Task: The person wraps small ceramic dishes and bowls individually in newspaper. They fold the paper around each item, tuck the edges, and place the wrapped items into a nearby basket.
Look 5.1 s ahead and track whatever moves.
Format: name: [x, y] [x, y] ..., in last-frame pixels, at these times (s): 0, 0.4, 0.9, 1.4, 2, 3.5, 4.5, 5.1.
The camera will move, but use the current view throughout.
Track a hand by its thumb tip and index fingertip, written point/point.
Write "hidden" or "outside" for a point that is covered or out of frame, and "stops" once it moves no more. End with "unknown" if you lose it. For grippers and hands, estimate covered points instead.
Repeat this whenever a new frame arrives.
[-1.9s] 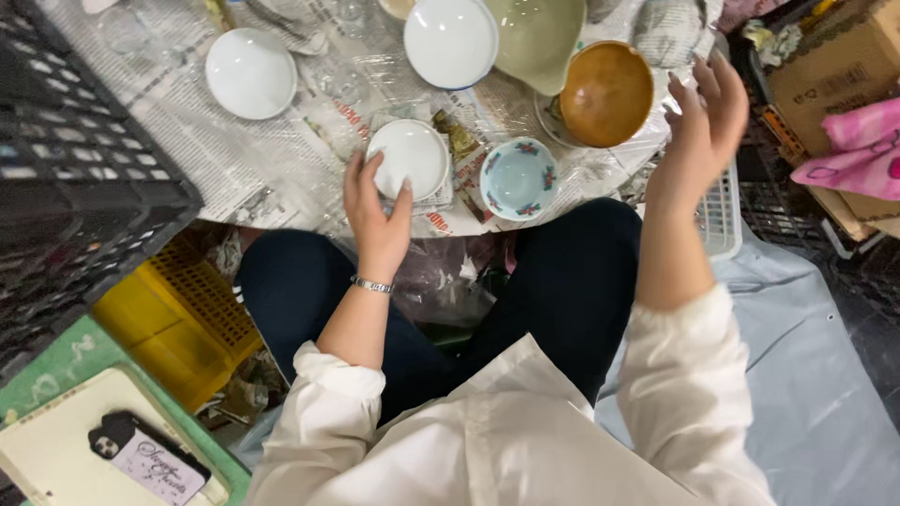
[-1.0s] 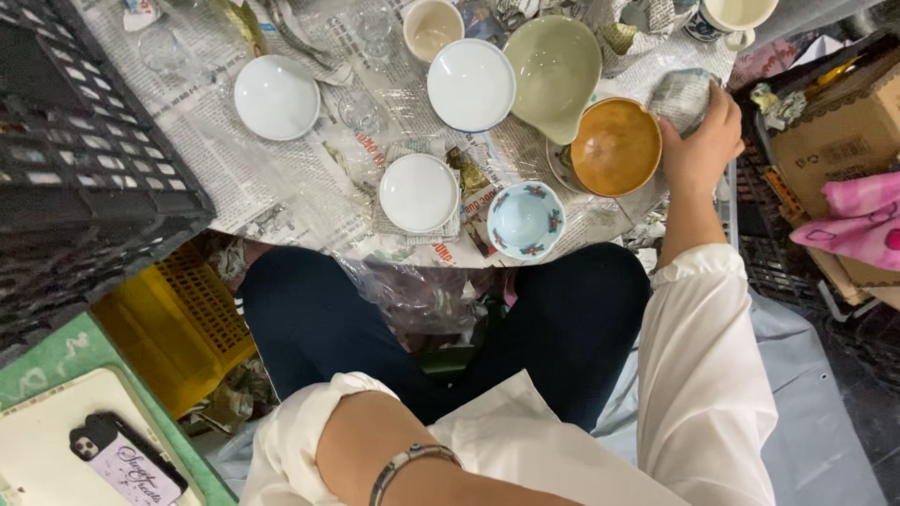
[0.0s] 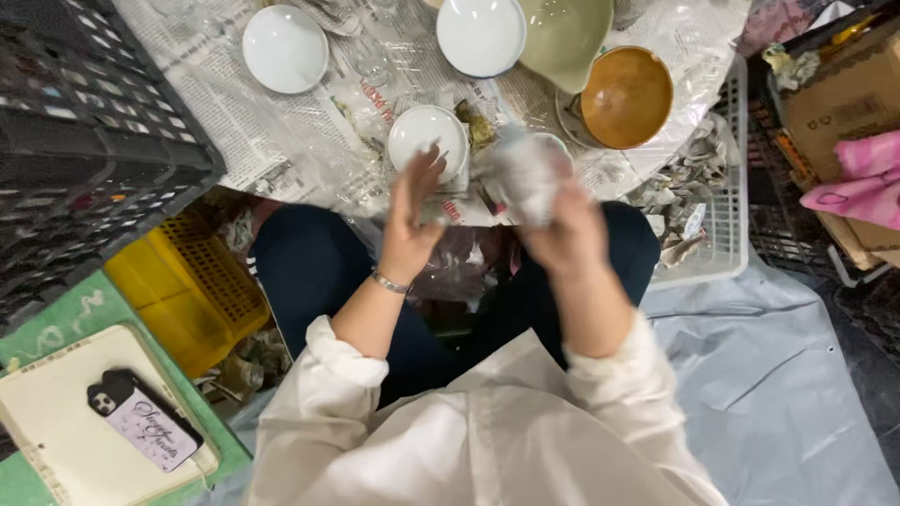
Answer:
crumpled newspaper sheet: [526, 176] [476, 212] [466, 196] [482, 181] [470, 192] [472, 176] [454, 170] [489, 196]
small gray-green ceramic dish: hidden hidden hidden hidden hidden [510, 160] [628, 119] [613, 118]
left hand: [460, 221]/[432, 152] [453, 198]/[456, 186] [433, 197]/[439, 162] [416, 187]/[421, 165] [409, 182]/[411, 160] [416, 189]/[419, 166] [381, 174]/[405, 165] [420, 225]/[433, 202]
right hand: [568, 194]/[551, 150] [514, 183]/[471, 194] [470, 222]/[504, 154] [504, 193]/[511, 169] [515, 187]/[520, 176] [490, 192]/[495, 189] [655, 124]/[654, 141] [597, 294]/[633, 283]

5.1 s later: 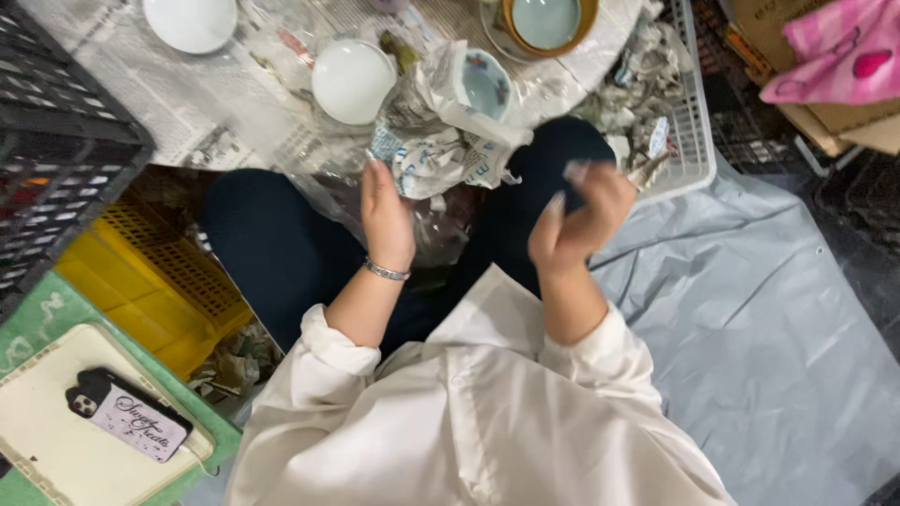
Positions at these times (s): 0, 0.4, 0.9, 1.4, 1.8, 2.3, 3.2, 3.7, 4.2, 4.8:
crumpled newspaper sheet: [439, 129] [574, 222] [566, 283] [579, 260] [605, 242] [779, 280] [562, 279] [577, 260] [591, 217] [583, 227]
left hand: [374, 165]/[386, 145] [484, 245]/[493, 218] [521, 287]/[518, 240] [520, 285]/[526, 252] [502, 259]/[502, 244] [513, 210]/[514, 197] [514, 280]/[530, 235] [523, 292]/[514, 276] [518, 237]/[511, 226] [512, 225]/[505, 205]
right hand: [553, 188]/[583, 166] [555, 285]/[611, 225] [579, 287]/[560, 270] [616, 260]/[610, 239] [685, 245]/[682, 230] [672, 272]/[670, 251] [580, 274]/[600, 252] [594, 235]/[601, 229] [637, 213]/[635, 207] [611, 243]/[630, 220]

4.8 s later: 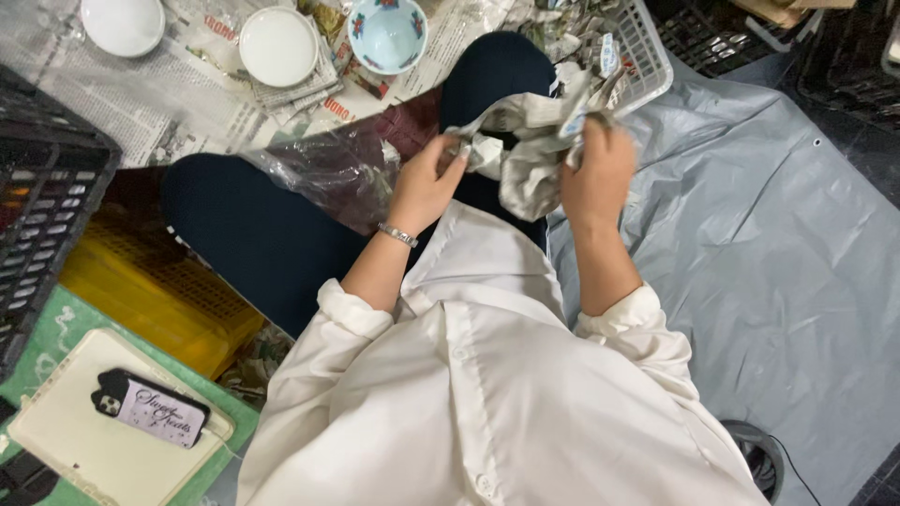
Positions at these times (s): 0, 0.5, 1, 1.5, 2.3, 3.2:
crumpled newspaper sheet: [534, 143] [510, 141] [493, 135] [497, 148] [505, 151] [513, 157]
left hand: [462, 154]/[456, 139] [453, 164]/[447, 135] [389, 182]/[391, 169] [401, 203]/[398, 174] [459, 200]/[471, 192] [483, 242]/[464, 230]
right hand: [569, 155]/[581, 126] [550, 157]/[554, 121] [560, 122]/[555, 113] [547, 110]/[546, 104] [561, 108]/[558, 108] [577, 109]/[571, 109]

